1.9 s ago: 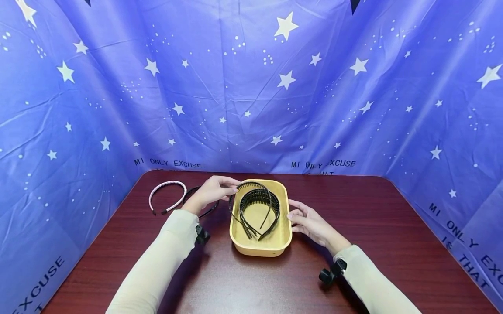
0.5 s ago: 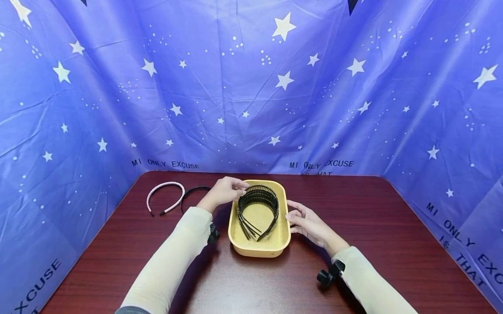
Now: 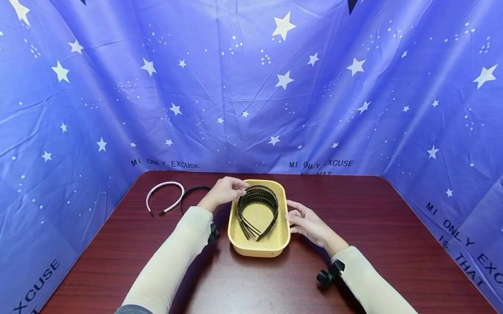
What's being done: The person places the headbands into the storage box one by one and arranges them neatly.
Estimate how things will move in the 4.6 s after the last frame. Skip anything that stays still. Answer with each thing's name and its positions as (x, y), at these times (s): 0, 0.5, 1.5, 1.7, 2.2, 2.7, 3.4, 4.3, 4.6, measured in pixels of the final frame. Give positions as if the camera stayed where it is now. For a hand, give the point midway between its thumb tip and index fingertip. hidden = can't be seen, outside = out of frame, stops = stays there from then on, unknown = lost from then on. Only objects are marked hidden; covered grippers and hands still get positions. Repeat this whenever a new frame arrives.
left hand: (250, 191) (251, 192) (249, 191) (249, 191) (249, 191) (244, 187) (223, 183) (196, 184) (192, 185)

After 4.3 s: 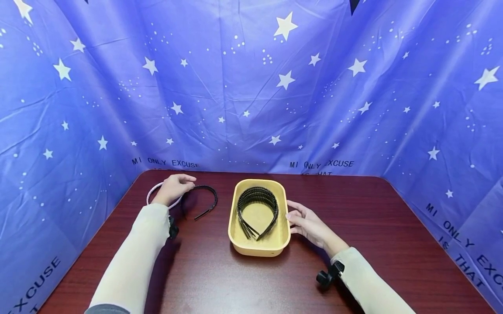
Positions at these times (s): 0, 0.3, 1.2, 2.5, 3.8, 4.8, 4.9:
black toothed headband: (200, 200) (200, 200) (200, 200) (201, 204) (202, 200) (211, 194) (213, 193)
left hand: (197, 183) (193, 184) (192, 191) (194, 193) (194, 187) (204, 182) (204, 181)

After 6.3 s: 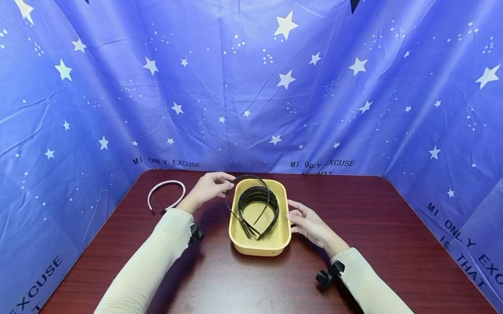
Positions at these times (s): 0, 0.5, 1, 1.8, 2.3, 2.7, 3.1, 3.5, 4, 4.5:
black toothed headband: (248, 196) (255, 202) (257, 203) (258, 205) stops
left hand: (237, 183) (243, 186) (245, 190) (246, 191) (247, 191) (247, 191) (248, 192) (248, 191) (245, 188) (228, 180)

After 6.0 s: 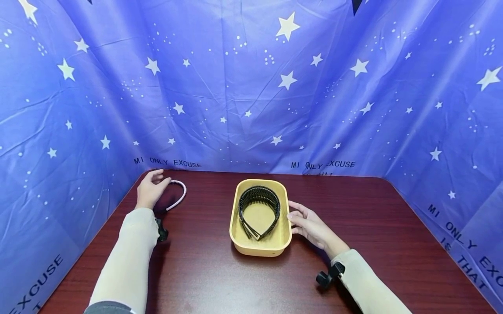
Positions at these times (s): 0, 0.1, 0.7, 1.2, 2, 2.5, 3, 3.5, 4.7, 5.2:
pale pink headband: (167, 194) (167, 194) (167, 194) (168, 194) (173, 197) (177, 199) (179, 202) (182, 201) (193, 187) (199, 182)
left hand: (168, 175) (166, 176) (159, 184) (157, 190) (157, 194) (164, 195) (168, 196) (172, 193) (184, 175) (189, 170)

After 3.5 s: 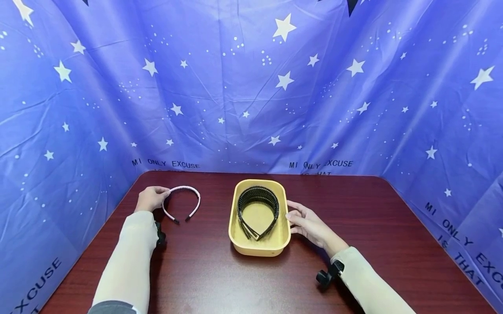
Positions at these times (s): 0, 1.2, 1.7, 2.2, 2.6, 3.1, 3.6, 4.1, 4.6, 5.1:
pale pink headband: (181, 202) (192, 188) (197, 182) (207, 181) (221, 185) (236, 193) (250, 199) (257, 206) stops
left hand: (171, 194) (182, 176) (187, 171) (197, 170) (211, 172) (227, 178) (240, 183) (247, 189) stops

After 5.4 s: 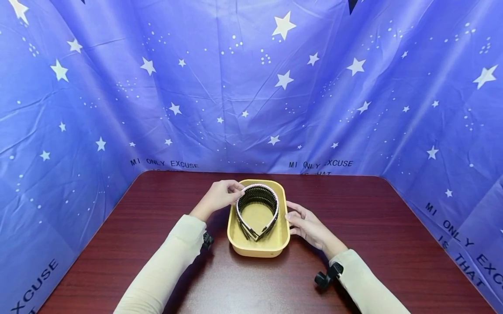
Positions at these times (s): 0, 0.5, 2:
left hand: (247, 193) (248, 193) (232, 193)

